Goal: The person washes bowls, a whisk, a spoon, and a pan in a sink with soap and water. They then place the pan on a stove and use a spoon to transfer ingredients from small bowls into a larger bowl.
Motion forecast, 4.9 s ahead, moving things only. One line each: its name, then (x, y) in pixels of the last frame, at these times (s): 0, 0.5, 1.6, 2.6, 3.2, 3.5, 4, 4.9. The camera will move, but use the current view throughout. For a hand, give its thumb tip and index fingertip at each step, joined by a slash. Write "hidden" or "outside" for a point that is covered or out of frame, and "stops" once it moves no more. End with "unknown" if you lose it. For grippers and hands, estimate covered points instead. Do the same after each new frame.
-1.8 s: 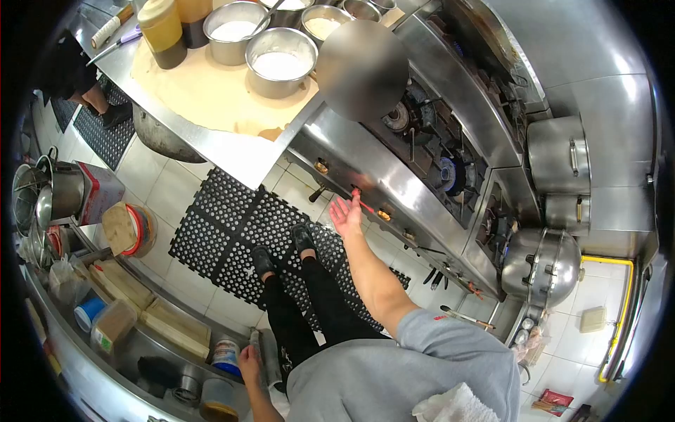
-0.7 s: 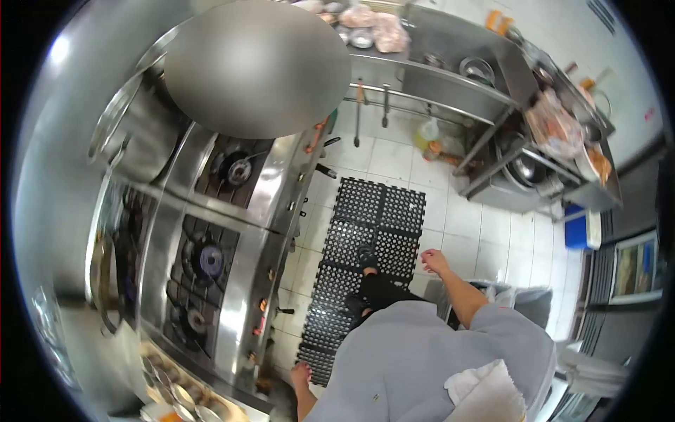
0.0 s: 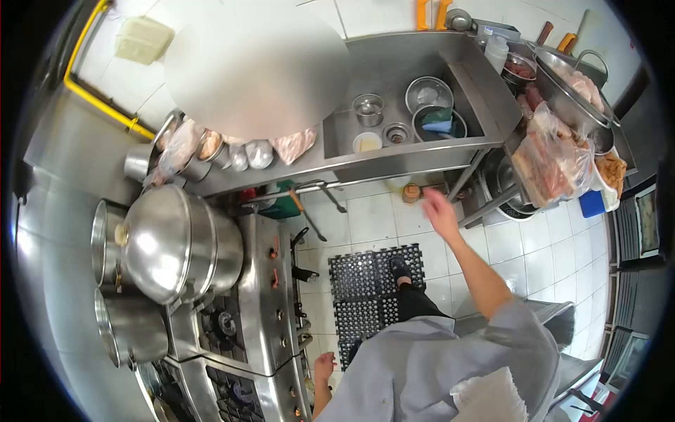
small straight-sided steel pot: (368, 110) (368, 110) (374, 112) (360, 94) (341, 110) (351, 102) (374, 126) (355, 149)
blue sponge with green scouring side: (437, 122) (432, 116) (425, 117) (379, 71) (407, 111) (399, 104) (368, 133) (355, 142)
deep steel mixing bowl: (439, 124) (439, 124) (439, 124) (439, 124) (439, 124) (439, 124) (439, 124) (410, 118)
left hand: (331, 352)/(334, 352) (315, 218)/(317, 219) (369, 101)/(369, 110) (366, 81)/(371, 85) (344, 111)/(352, 110) (354, 114)/(367, 118) (354, 98)/(349, 99) (405, 116)/(399, 113)
right hand: (424, 203)/(426, 193) (433, 138)/(423, 121) (430, 120)/(425, 115) (378, 77)/(379, 70) (408, 107)/(410, 112) (391, 109)/(395, 105) (364, 138)/(365, 128) (393, 102)/(393, 101)

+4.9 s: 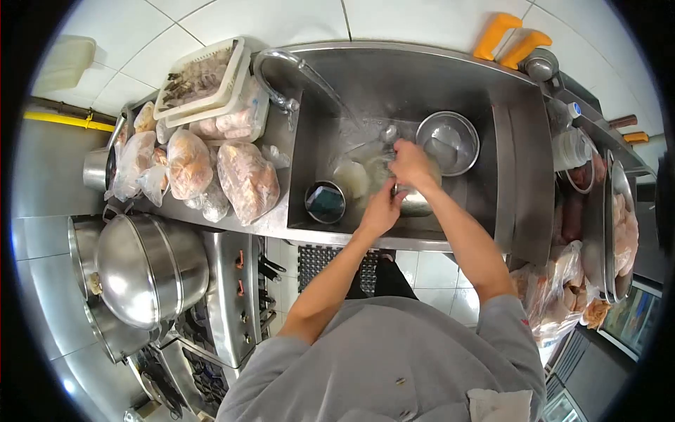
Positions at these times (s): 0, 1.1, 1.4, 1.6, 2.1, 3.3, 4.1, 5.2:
deep steel mixing bowl: (413, 185) (360, 132) (362, 145) (370, 146) (370, 160) (366, 139) (369, 139) (375, 141)
left hand: (405, 194)/(399, 182) (379, 157)/(376, 150) (378, 178)/(375, 165) (352, 127)/(353, 123) (375, 167)/(369, 147) (327, 111)/(339, 108) (381, 171)/(381, 155) (382, 226)/(377, 222)
right hand: (396, 161)/(397, 155) (391, 210)/(385, 207) (370, 129)/(370, 135) (325, 104)/(327, 109) (346, 114)/(347, 120) (338, 95)/(330, 98) (466, 271)/(464, 264) (429, 395)/(428, 393)

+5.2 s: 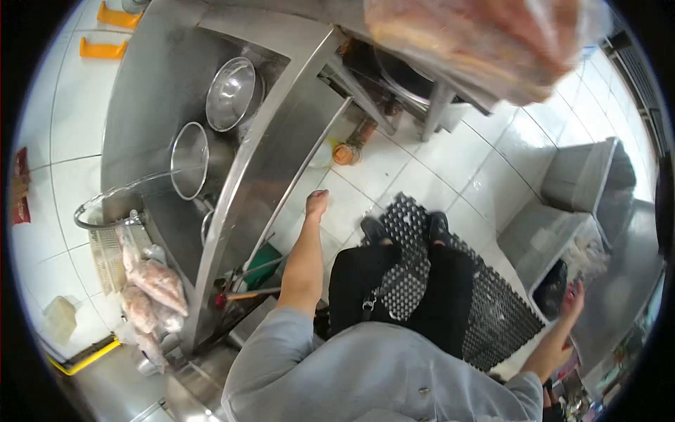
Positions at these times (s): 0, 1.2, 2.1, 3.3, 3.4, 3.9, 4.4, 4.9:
plastic jug of yellow dish soap: (323, 154) (385, 234) (265, 100) (279, 60) (280, 60) (280, 85) (280, 101) (199, 103)
small white jug cap: hidden (323, 245) (80, 242) (191, 313) (191, 313) (182, 314) (148, 291) (42, 196)
left hand: (328, 190)/(325, 192) (323, 288)/(319, 264) (69, 259)/(77, 243) (189, 319)/(189, 306) (190, 319)/(190, 306) (186, 322)/(178, 306) (148, 298)/(144, 283) (30, 230)/(32, 206)
right hand: (580, 282)/(577, 280) (362, 263)/(352, 250) (96, 206)/(97, 187) (148, 156)/(150, 143) (149, 156)/(152, 143) (146, 167)/(149, 150) (126, 173)/(134, 154) (41, 210)/(46, 194)

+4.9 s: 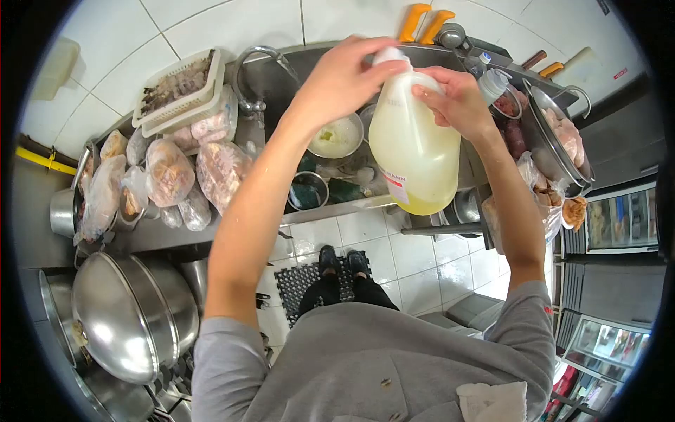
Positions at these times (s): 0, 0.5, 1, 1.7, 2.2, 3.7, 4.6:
plastic jug of yellow dish soap: (415, 142) (449, 249) (410, 253) hidden hidden hidden hidden
metal whisk: (292, 149) (292, 149) (292, 149) (292, 149) (292, 149) (293, 140) (289, 127)
large steel spoon: (360, 175) (360, 175) (360, 175) (360, 175) (360, 175) hidden (349, 156)
dark green scouring pad: (344, 191) (344, 191) (344, 191) (344, 191) (344, 191) (368, 189) (337, 126)
left hand: (399, 65)/(392, 47) (460, 235)/(457, 220) (356, 261)/(359, 249) (303, 311)/(298, 306) (284, 293)/(281, 288) (309, 165)/(304, 163) (296, 154)/(286, 150)
right hand: (414, 91)/(409, 82) (450, 240)/(455, 221) (411, 262)/(415, 244) (349, 235)/(349, 228) (366, 211)/(356, 205) (375, 194)/(377, 188) (357, 125)/(357, 133)

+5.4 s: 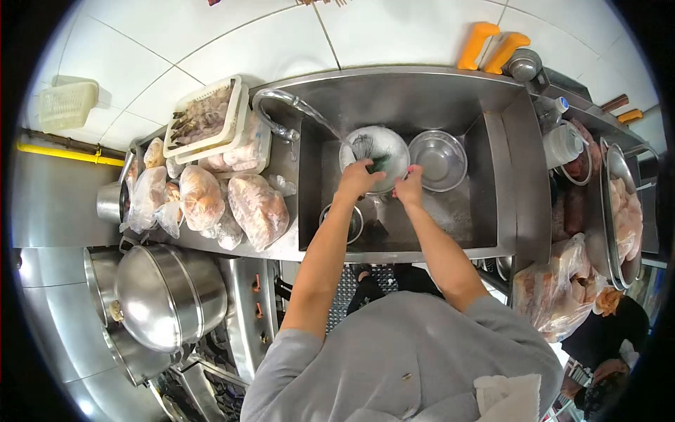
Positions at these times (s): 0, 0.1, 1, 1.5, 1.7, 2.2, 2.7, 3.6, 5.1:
small straight-sided steel pot: (344, 223) (344, 223) (344, 223) (344, 223) (344, 223) (344, 223) (335, 220) (343, 193) (364, 171)
blue sponge with green scouring side: (339, 225) (339, 225) (339, 225) (339, 225) (339, 225) (339, 225) hidden hidden (388, 164)
deep steel mixing bowl: (374, 159) (377, 163) (410, 209) (411, 208) (430, 209) (451, 206) stops
metal whisk: (362, 151) (363, 153) (471, 205) stops
left hand: (376, 175)/(370, 167) (376, 176)/(371, 168) (346, 205)/(342, 196) (380, 209)/(375, 200) (399, 209)/(396, 199) (405, 222)/(401, 216) (341, 232)/(342, 216) (362, 206)/(352, 204) (334, 175)/(352, 171)
right hand: (398, 179)/(410, 166) (402, 183)/(413, 167) (445, 199)/(438, 183) (462, 170)/(469, 165) (468, 142)/(466, 134) (444, 223)/(445, 221) (434, 203)/(436, 195) (437, 223)/(437, 218) (375, 184)/(371, 166)

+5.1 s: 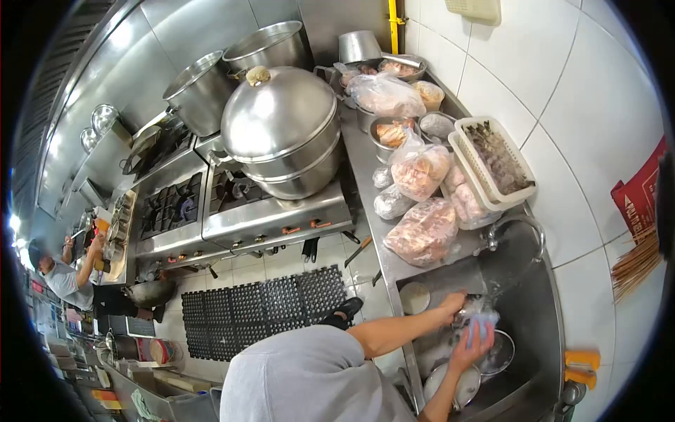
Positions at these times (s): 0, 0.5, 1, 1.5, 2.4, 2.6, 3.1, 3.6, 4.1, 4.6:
small straight-sided steel pot: (475, 313) (490, 326) (486, 316) (487, 321) (479, 315) (489, 306) (470, 314) (489, 293) (497, 286) (494, 284)
blue sponge with green scouring side: (481, 328) (474, 336) (457, 333) (475, 322) (459, 315) (479, 308) (488, 374) (473, 379) (455, 383) (455, 383)
left hand: (465, 289)/(470, 302) (486, 296)/(481, 313) (493, 297)/(485, 304) (484, 297)/(481, 311) (482, 289)/(478, 299) (478, 289)/(476, 295) (456, 323)/(464, 316) (492, 281)/(495, 285) (488, 309)/(487, 306) (473, 299)/(471, 301)
right hand: (473, 330)/(487, 323) (469, 333)/(478, 325) (460, 334)/(464, 327) (469, 322)/(471, 322) (454, 317)/(460, 312) (477, 309)/(483, 305) (478, 384)/(496, 372) (508, 280)/(504, 281) (508, 291)/(508, 297) (503, 292)/(506, 280)

